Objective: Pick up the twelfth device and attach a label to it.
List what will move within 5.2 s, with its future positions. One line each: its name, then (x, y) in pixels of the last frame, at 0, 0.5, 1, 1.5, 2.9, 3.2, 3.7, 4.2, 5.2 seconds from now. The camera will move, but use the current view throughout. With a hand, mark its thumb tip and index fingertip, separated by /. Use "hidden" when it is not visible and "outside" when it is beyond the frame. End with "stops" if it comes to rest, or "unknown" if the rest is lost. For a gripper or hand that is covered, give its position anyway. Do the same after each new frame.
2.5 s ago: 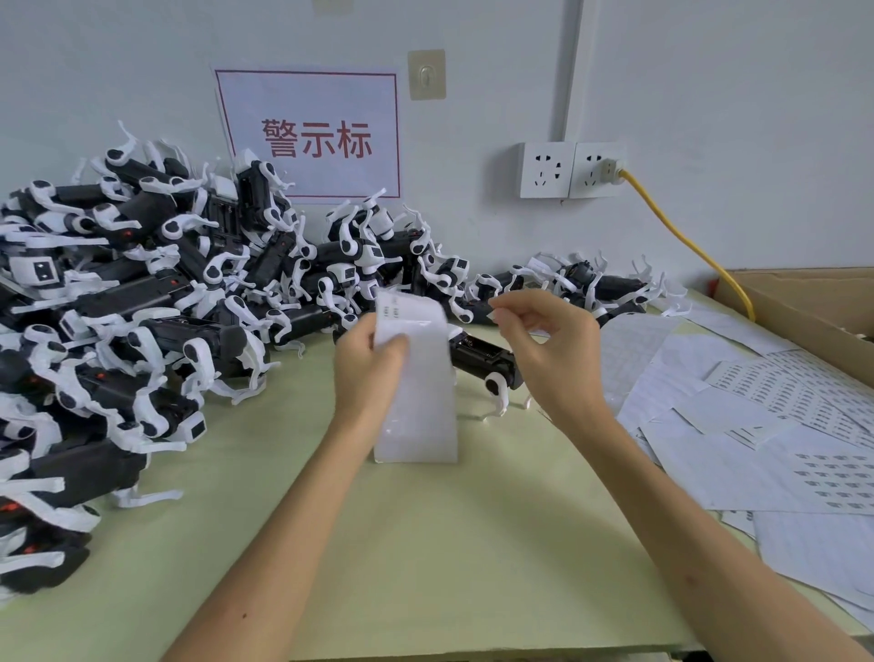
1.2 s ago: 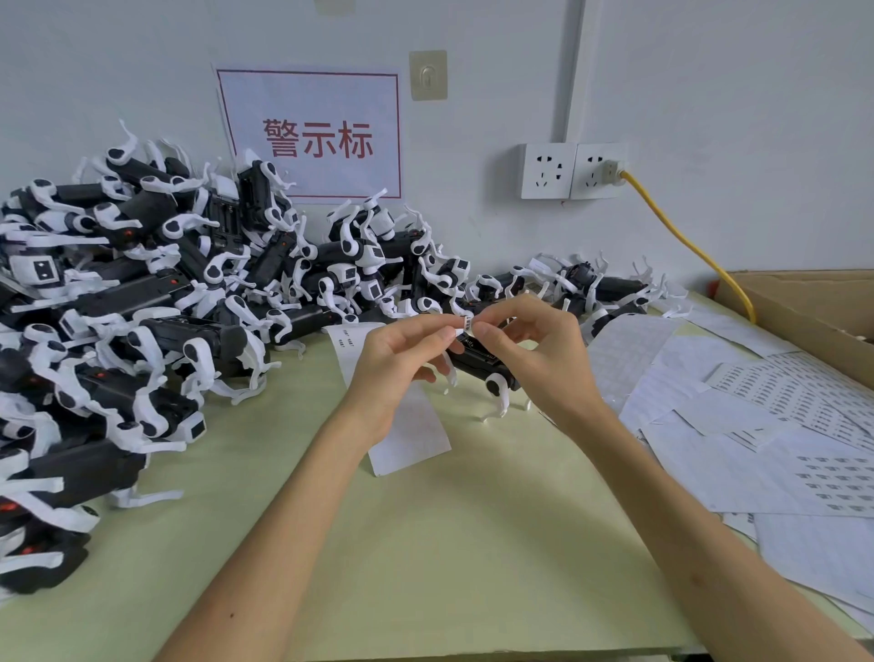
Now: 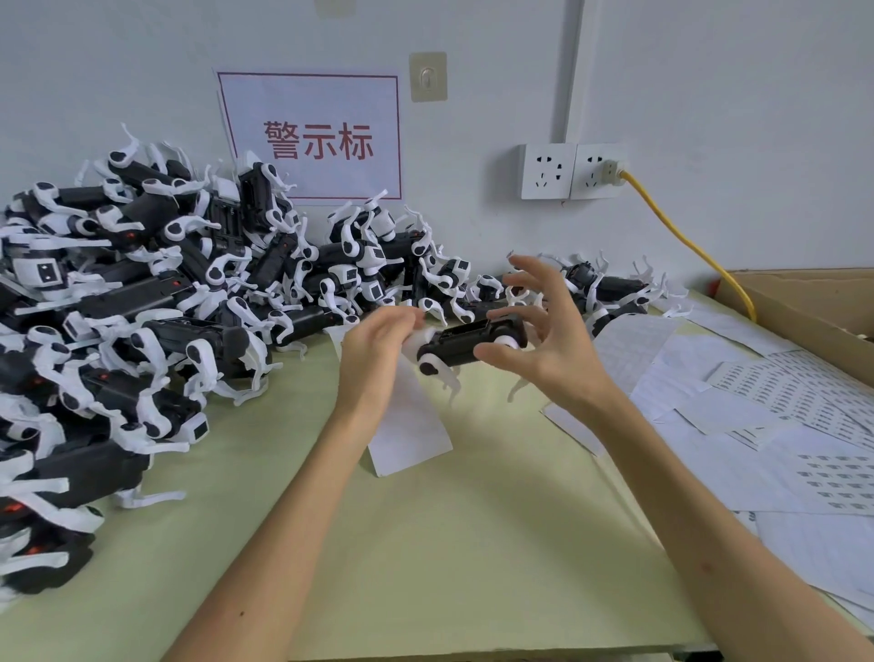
black and white robot dog toy: (471, 343) (470, 363) (449, 346) (456, 346) (456, 345) (456, 345) (454, 346) (459, 348) (453, 355)
small label sticker: hidden hidden (482, 318) (478, 323) (477, 326) (476, 327) (475, 326) (472, 327) (465, 330)
left hand: (406, 317)/(426, 316) (463, 328)/(493, 355) (432, 315)/(469, 334) (444, 321)/(474, 316) (443, 323)/(467, 314) (443, 324)/(467, 315) (444, 328)/(465, 324) (443, 321)/(486, 328) (437, 321)/(486, 329)
right hand: (478, 349)/(506, 263) (496, 311)/(507, 276) (485, 327)/(490, 332) (481, 325)/(481, 337) (479, 323)/(478, 336) (478, 326)/(478, 338) (476, 325)/(487, 340) (467, 322)/(475, 345) (471, 324)/(481, 353)

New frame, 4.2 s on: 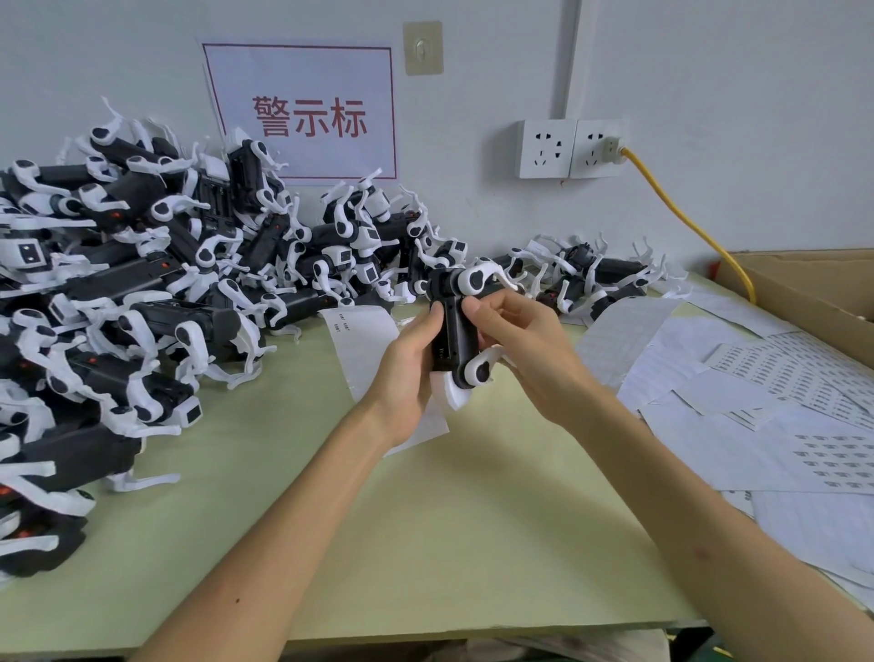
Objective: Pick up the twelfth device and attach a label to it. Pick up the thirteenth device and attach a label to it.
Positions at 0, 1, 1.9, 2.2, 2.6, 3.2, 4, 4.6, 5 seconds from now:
white label backing sheet: (377, 371) (377, 371) (377, 371) (377, 371) (377, 371) (377, 371) (418, 382) (420, 424) (420, 424)
black and white robot dog toy: (455, 329) (449, 336) (448, 332) (478, 362) (498, 330) (852, 188) hidden hidden hidden
black and white robot dog toy: hidden hidden hidden hidden hidden hidden (358, 312) (358, 312) (361, 343)
left hand: (438, 301)/(482, 309) (432, 302)/(482, 310) (441, 299)/(483, 308) (478, 328)/(509, 352) (428, 298)/(469, 331) (406, 307)/(435, 323) (478, 407)/(494, 399) (383, 354)/(379, 302) (317, 306)/(338, 309)
right hand: (462, 303)/(471, 326) (467, 304)/(477, 334) (466, 306)/(496, 280) (501, 342)/(470, 313) (521, 308)/(506, 335) (755, 267)/(715, 262) (472, 354)/(459, 344) (454, 372)/(440, 369) (456, 370)/(441, 376)

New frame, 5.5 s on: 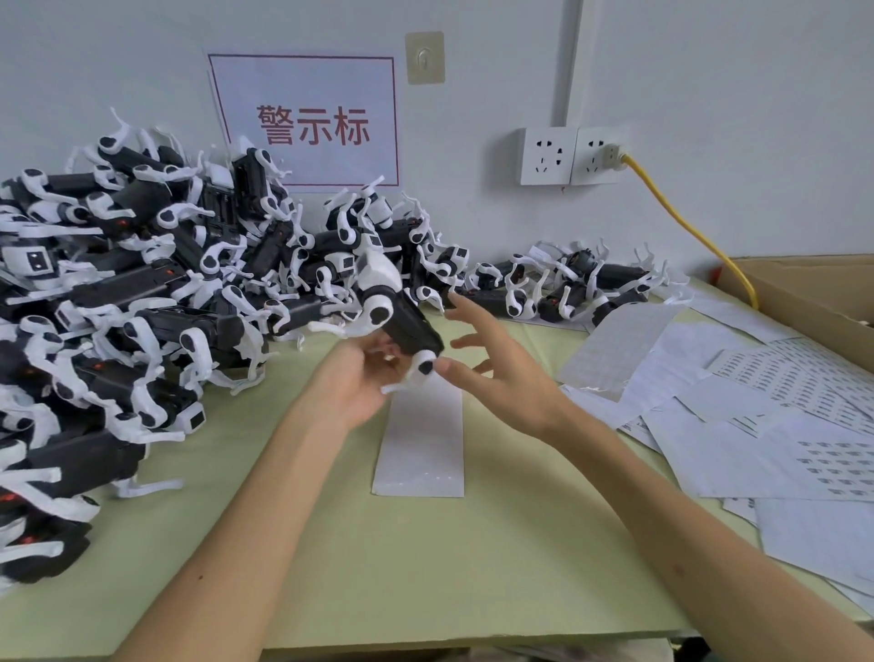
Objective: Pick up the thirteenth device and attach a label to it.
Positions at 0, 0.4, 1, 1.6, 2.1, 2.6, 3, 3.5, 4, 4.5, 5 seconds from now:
white label backing sheet: (421, 431) (421, 431) (421, 431) (421, 431) (421, 431) (421, 431) (421, 429) (459, 370) (459, 379) (461, 393) (455, 394)
black and white robot dog toy: (402, 318) (442, 293) (432, 313) (459, 320) (482, 337) (395, 290) (359, 302) (392, 304) (424, 301) (441, 310) (438, 309)
left hand: (393, 332)/(405, 329) (438, 312)/(467, 316) (402, 300)/(456, 315) (428, 304)/(485, 308) (466, 322)/(491, 334) (386, 286)/(412, 289) (376, 293)/(388, 299) (379, 280)/(390, 318) (417, 290)/(450, 302) (448, 308)/(469, 311) (440, 305)/(469, 311)
right hand: (436, 360)/(447, 295) (471, 317)/(465, 298) (447, 338)/(445, 303) (461, 328)/(467, 304) (487, 302)/(497, 322) (474, 323)/(455, 298) (432, 410)/(445, 354) (483, 341)/(483, 297) (473, 328)/(481, 289) (479, 314)/(482, 310) (482, 321)/(479, 322)

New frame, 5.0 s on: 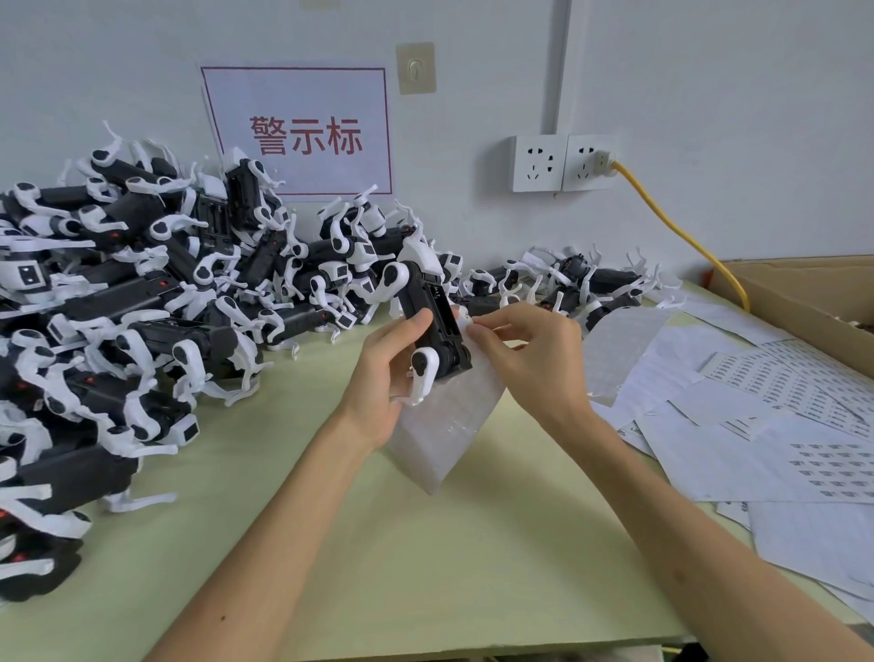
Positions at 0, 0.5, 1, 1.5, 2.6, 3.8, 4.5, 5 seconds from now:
white label backing sheet: (448, 403) (445, 401) (441, 398) (423, 432) stops
black and white robot dog toy: (430, 318) (429, 315) (423, 316) (403, 316) (417, 316) (433, 323) (404, 309) (436, 297)
small label sticker: hidden hidden (485, 313) (472, 315) (473, 314) (480, 319) (455, 323) hidden
left hand: (431, 314)/(461, 319) (434, 312)/(462, 318) (429, 305)/(444, 343) (399, 298)/(421, 345) (408, 305)/(450, 304) (429, 315)/(466, 309) (409, 300)/(430, 298) (458, 324)/(468, 301)
right hand: (474, 329)/(471, 330) (482, 327)/(472, 334) (499, 311)/(486, 315) (499, 332)/(476, 296) (473, 325)/(471, 328) (482, 322)/(482, 329) (462, 322)/(475, 295) (478, 309)/(500, 278)

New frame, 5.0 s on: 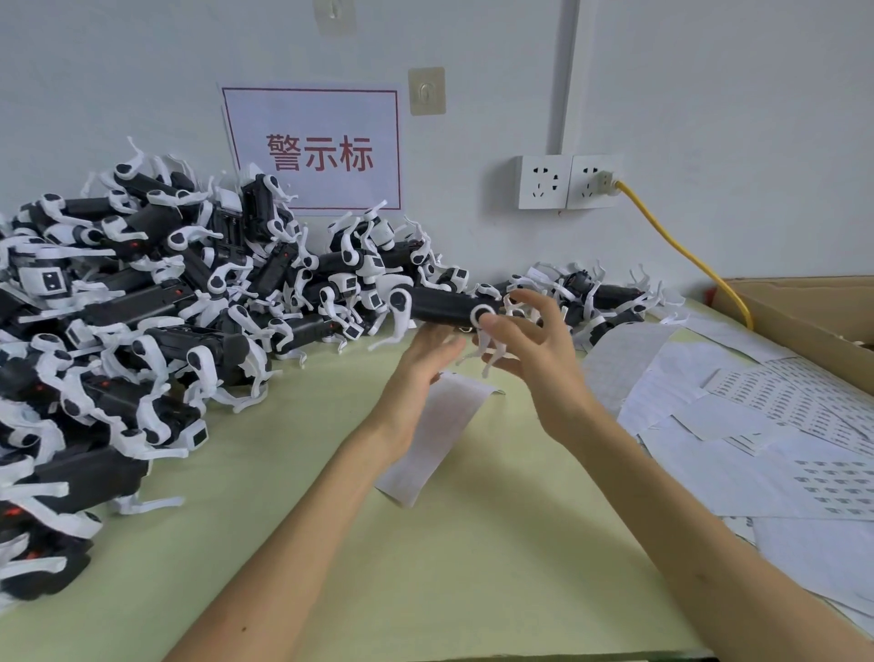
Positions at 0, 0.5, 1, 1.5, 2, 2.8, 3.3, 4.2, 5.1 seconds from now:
black and white robot dog toy: (444, 308) (477, 352) (474, 355) (451, 340) (455, 343) (457, 344) (456, 344) (458, 345) (468, 350)
left hand: (465, 335)/(475, 313) (434, 333)/(463, 348) (471, 336)/(498, 347) (451, 328)/(466, 329) (460, 338)/(465, 329) (466, 343)/(469, 333) (462, 342)/(466, 332) (466, 345)/(468, 330) (467, 335)/(489, 329)
right hand: (485, 320)/(506, 292) (513, 298)/(501, 303) (497, 295)/(499, 298) (488, 337)/(484, 343) (485, 326)/(486, 339) (485, 328)/(489, 343) (486, 329)/(487, 343) (485, 328)/(487, 343) (480, 326)/(490, 352)

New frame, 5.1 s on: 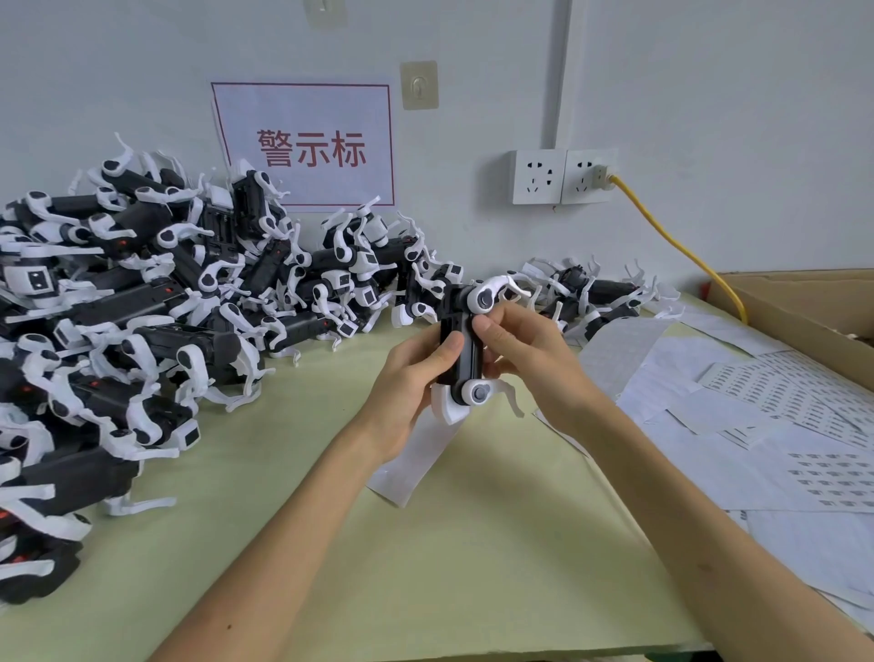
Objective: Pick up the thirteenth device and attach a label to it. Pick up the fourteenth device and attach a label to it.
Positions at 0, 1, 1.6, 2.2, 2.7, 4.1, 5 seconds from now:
black and white robot dog toy: (462, 347) (459, 347) (438, 355) (459, 318) (456, 336) hidden hidden
left hand: (460, 331)/(483, 324) (457, 330)/(483, 328) (442, 330)/(460, 347) (409, 317)/(438, 337) (388, 319)/(409, 318) (354, 356)/(364, 346) (363, 351)/(373, 346)
right hand: (473, 322)/(484, 348) (477, 320)/(482, 349) (494, 334)/(483, 320) (481, 339)/(482, 310) (488, 344)/(470, 344) (350, 309)/(316, 243) (426, 299)/(413, 277)

